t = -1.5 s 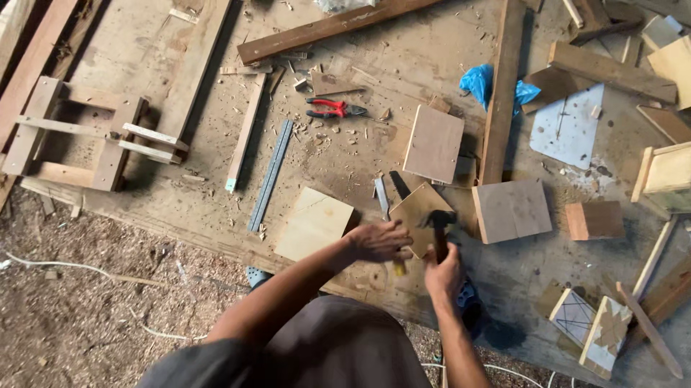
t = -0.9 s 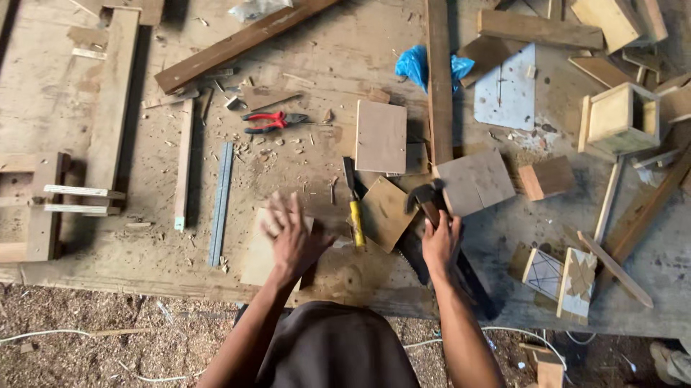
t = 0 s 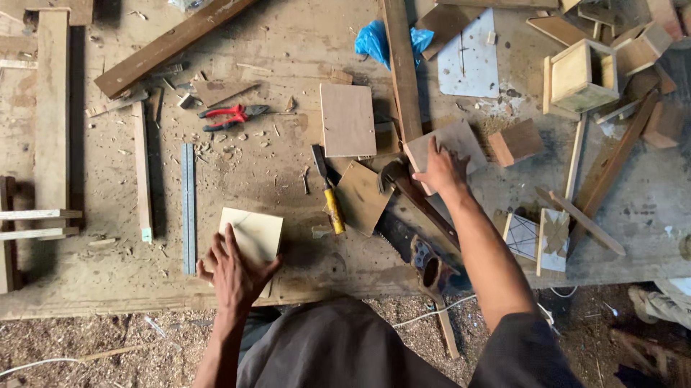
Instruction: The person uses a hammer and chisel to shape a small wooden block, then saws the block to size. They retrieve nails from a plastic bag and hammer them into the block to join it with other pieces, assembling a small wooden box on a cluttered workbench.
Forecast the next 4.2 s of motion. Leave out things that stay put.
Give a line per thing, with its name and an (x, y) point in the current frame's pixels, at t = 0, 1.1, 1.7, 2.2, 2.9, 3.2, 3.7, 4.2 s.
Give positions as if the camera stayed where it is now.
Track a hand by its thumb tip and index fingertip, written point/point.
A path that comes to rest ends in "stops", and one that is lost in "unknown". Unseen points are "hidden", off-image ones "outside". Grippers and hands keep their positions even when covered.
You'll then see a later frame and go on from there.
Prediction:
pale plywood block: (247, 246) (177, 262) (205, 256) (310, 256) (219, 256) (175, 258) (156, 265) (158, 268)
pinkish-brown wooden block with saw cut: (445, 155) (222, 218) stops
hand saw: (406, 242) (406, 242) (406, 242) (421, 260) (326, 245) (236, 230) (140, 268) (175, 252)
left hand: (282, 265)/(222, 227) (230, 256)/(166, 233) (249, 249)/(183, 223) (325, 270)/(284, 225) (240, 283)/(204, 227) (227, 275)/(149, 237) (213, 234)/(173, 227) (216, 235)/(190, 216)
right hand: (413, 177)/(437, 136) (244, 260)/(235, 248) (372, 262)/(408, 238) (402, 287)/(422, 270) (376, 282)/(370, 274) (321, 250)/(321, 259) (263, 287)/(274, 228) (294, 252)/(291, 238)

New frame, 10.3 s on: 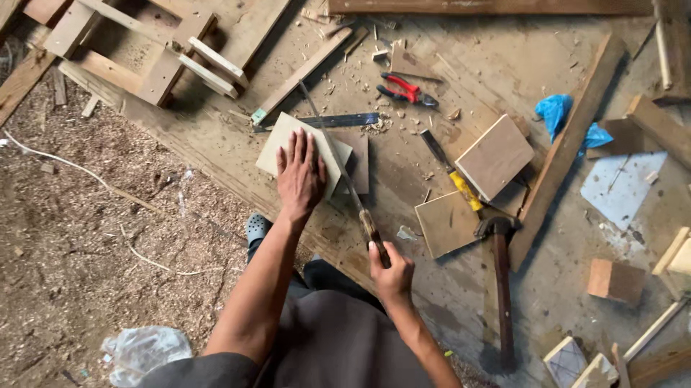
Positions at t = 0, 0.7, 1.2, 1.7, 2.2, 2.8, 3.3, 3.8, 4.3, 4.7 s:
pale plywood block: (303, 155) (302, 154) (299, 144) (301, 143) (302, 131) (300, 139) (303, 139) (303, 152) (308, 130) (304, 135)
hand saw: (347, 179) (351, 193) (343, 209) (337, 204) (336, 207) (334, 200) (339, 216) (335, 230) (340, 201) (334, 203)
left hand: (318, 161)/(306, 135) (319, 157)/(308, 130) (310, 158)/(305, 129) (311, 148)/(307, 118) (313, 141)/(312, 112) (315, 143)/(312, 114) (314, 147)/(312, 118) (312, 153)/(312, 122) (314, 146)/(313, 115) (313, 144)/(313, 114)
right hand: (374, 254)/(380, 256) (374, 265)/(379, 267) (353, 279)/(357, 285) (343, 277)/(348, 279) (335, 279)/(341, 279) (337, 276)/(343, 280) (336, 285)/(343, 283) (335, 282)/(340, 280) (334, 279)/(340, 283) (331, 279)/(338, 277)

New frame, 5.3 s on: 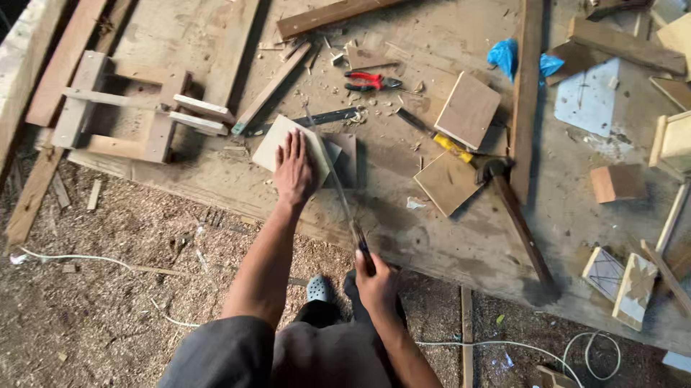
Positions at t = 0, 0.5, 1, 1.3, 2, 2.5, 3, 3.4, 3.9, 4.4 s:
pale plywood block: (297, 154) (298, 152) (303, 144) (294, 148) (299, 142) (302, 149) (305, 139) (307, 131) (301, 146) (294, 138)
hand saw: (341, 192) (348, 207) (353, 201) (354, 213) (352, 204) (353, 211) (348, 185) (355, 185) (353, 210) (344, 186)
left hand: (309, 161)/(302, 133) (310, 156)/(302, 130) (312, 154)/(304, 124) (314, 145)/(303, 119) (314, 148)/(302, 120) (314, 152)/(304, 123) (316, 150)/(307, 123) (320, 148)/(312, 119) (318, 148)/(308, 121) (314, 149)/(306, 121)
right hand: (363, 265)/(368, 269) (364, 266)/(369, 269) (364, 262)/(371, 275) (373, 263)/(378, 257) (371, 264)/(379, 266) (369, 260)/(372, 261) (363, 254)/(365, 259) (366, 255)/(370, 261) (366, 253)/(374, 246) (360, 251)/(365, 254)

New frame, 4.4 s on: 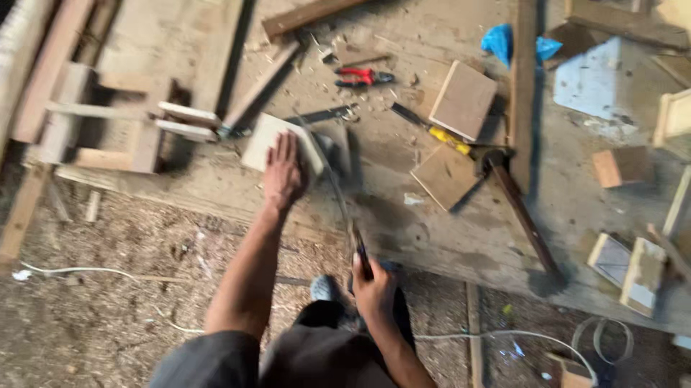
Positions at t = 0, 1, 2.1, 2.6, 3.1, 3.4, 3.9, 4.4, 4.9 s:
pale plywood block: (285, 151) (298, 163) (314, 172) (295, 166) (312, 210) (315, 214) (336, 228) (422, 241) (459, 254)
hand saw: (339, 198) (374, 164) (353, 83) (361, 115) (416, 159) (404, 167) (404, 178) stops
left hand: (307, 161)/(297, 133) (286, 173)/(284, 159) (307, 221)/(297, 188) (323, 212)/(336, 186) (350, 245)/(352, 218) (348, 251)/(331, 189) (349, 264)/(346, 204) (428, 281)/(433, 216) (466, 292)/(465, 230)
right hand: (359, 264)/(364, 267) (388, 235)/(393, 237) (379, 188)/(375, 187) (378, 186)/(383, 178) (399, 220)/(411, 214) (389, 232)/(401, 224) (376, 250)/(382, 245) (449, 278)/(433, 276) (476, 273)/(475, 273)

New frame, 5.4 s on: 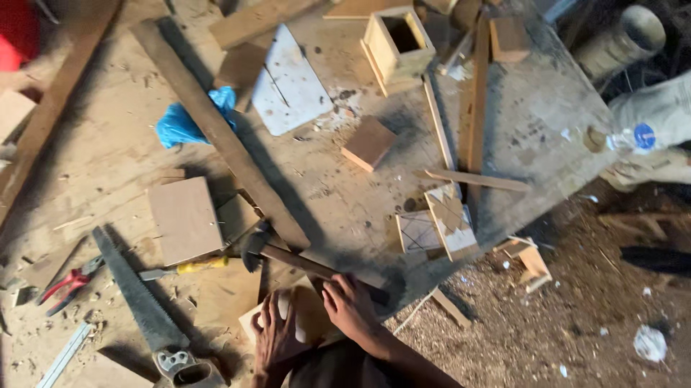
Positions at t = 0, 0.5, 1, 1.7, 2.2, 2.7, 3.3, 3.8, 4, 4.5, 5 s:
claw hammer: (308, 266) (322, 260) (307, 235) (298, 229) stops
pale plywood block: (287, 321) (288, 304) (288, 304) (288, 304) (288, 304) (288, 304) (288, 304) (288, 304) (288, 304) (288, 304) (287, 310)
blue plastic bag: (188, 122) (188, 122) (188, 122) (196, 94) (244, 176) (276, 180) (247, 232) (277, 205) (292, 192) (327, 172) (327, 172)
long brown wooden plank: (221, 135) (221, 135) (221, 135) (231, 99) (229, 138) stops
left hand: (323, 339)/(294, 281) (275, 275)/(259, 260) (229, 177)/(220, 170) (243, 149)/(216, 126) (287, 244)/(261, 223) (282, 225)/(283, 221) (239, 222)/(235, 223) (216, 189)/(226, 192) (227, 223)/(229, 225) (285, 265)/(273, 251) (307, 337)/(283, 283)
right hand: (324, 295)/(326, 284) (333, 274)/(338, 254) (315, 246)/(322, 231) (253, 175)/(255, 169) (266, 195)/(272, 207) (292, 192)/(272, 195) (296, 248)/(311, 250) (310, 205)/(314, 210) (326, 186)/(325, 198) (354, 191)/(359, 182) (292, 234)/(293, 230)

